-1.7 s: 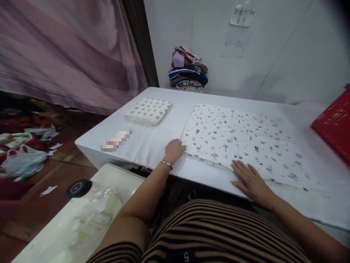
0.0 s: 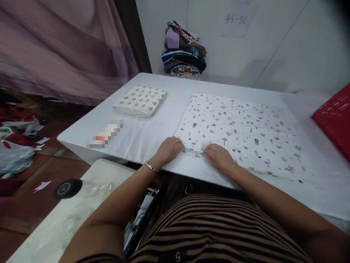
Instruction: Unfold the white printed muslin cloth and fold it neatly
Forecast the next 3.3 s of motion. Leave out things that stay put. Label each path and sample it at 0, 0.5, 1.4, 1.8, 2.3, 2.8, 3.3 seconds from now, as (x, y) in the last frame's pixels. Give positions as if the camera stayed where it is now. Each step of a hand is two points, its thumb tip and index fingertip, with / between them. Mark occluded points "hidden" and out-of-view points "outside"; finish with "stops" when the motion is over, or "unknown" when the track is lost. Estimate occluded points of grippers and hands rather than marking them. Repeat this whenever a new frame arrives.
right hand: (205, 153)/(204, 155) (203, 159)/(204, 157) (207, 150)/(206, 151) (206, 156)/(204, 155) (206, 156)/(204, 155) (206, 156)/(205, 155) (206, 162)/(199, 159)

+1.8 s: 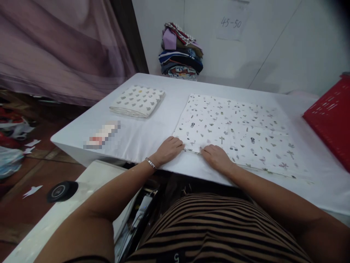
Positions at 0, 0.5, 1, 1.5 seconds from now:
left hand: (183, 148)/(183, 147) (183, 149)/(184, 149) (183, 149)/(183, 150) (177, 153)/(180, 153)

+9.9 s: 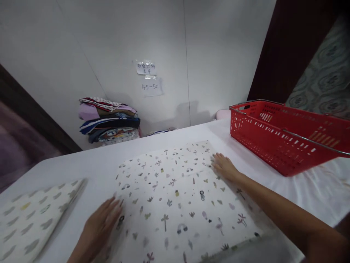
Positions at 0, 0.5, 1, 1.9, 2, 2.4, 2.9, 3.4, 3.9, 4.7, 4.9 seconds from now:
white printed muslin cloth: (176, 191) (175, 189) (175, 189) (179, 185) (179, 184) (177, 185) (172, 194) (169, 197) (168, 198) (165, 199) (165, 200)
right hand: (213, 164)/(213, 156) (206, 143)/(205, 141) (205, 139)/(203, 137) (175, 157)/(175, 151) (174, 158)/(175, 152) (161, 179)/(161, 170) (121, 191)/(123, 192) (118, 194)/(121, 194) (118, 192)/(119, 194) (117, 197)/(113, 201) (117, 197)/(115, 199)

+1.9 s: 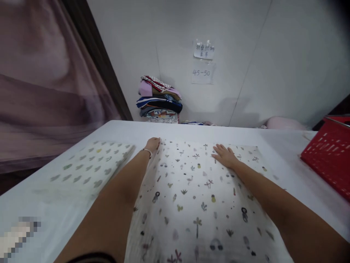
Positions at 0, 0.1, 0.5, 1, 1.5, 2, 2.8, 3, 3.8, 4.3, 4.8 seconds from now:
white printed muslin cloth: (209, 185) (209, 185) (211, 187) (205, 194) (202, 196) (201, 197) (198, 197) (198, 197) (198, 197) stops
left hand: (161, 139)/(160, 141) (158, 143)/(158, 144) (144, 177)/(146, 174) (142, 194)/(142, 189) (143, 197)/(142, 196) (143, 198)/(142, 195) (140, 198)/(143, 193) (140, 198)/(143, 194) (140, 201)/(145, 203) stops
right hand: (213, 155)/(214, 148) (212, 156)/(213, 149) (197, 173)/(197, 163) (159, 167)/(160, 169) (155, 167)/(157, 169) (155, 166)/(156, 168) (155, 171)/(151, 172) (155, 171)/(153, 172) (159, 167)/(157, 169) (164, 157)/(160, 158) (165, 150)/(163, 151)

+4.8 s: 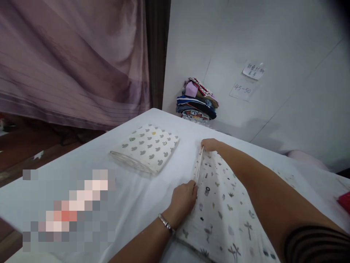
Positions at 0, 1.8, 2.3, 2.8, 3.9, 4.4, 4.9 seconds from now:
right hand: (207, 149)/(202, 149) (200, 144)/(202, 143) unknown

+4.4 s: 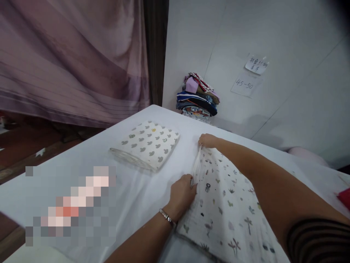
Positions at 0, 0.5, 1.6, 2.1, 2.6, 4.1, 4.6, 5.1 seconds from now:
white printed muslin cloth: (240, 195) (241, 196) (241, 195) (241, 196) (241, 196) (247, 195) (248, 193) (229, 190)
left hand: (194, 186)/(192, 181) (195, 185)/(192, 185) (196, 185)/(198, 180) (196, 182)/(197, 178) (196, 182)/(197, 184) (200, 180)/(193, 180) (203, 169)/(194, 176) unknown
right hand: (203, 145)/(200, 146) (209, 145)/(208, 146) (208, 151)/(204, 152) (209, 151)/(206, 152) (208, 151)/(202, 151) (321, 211)/(320, 214) (310, 193)/(311, 199) (304, 185)/(305, 189)

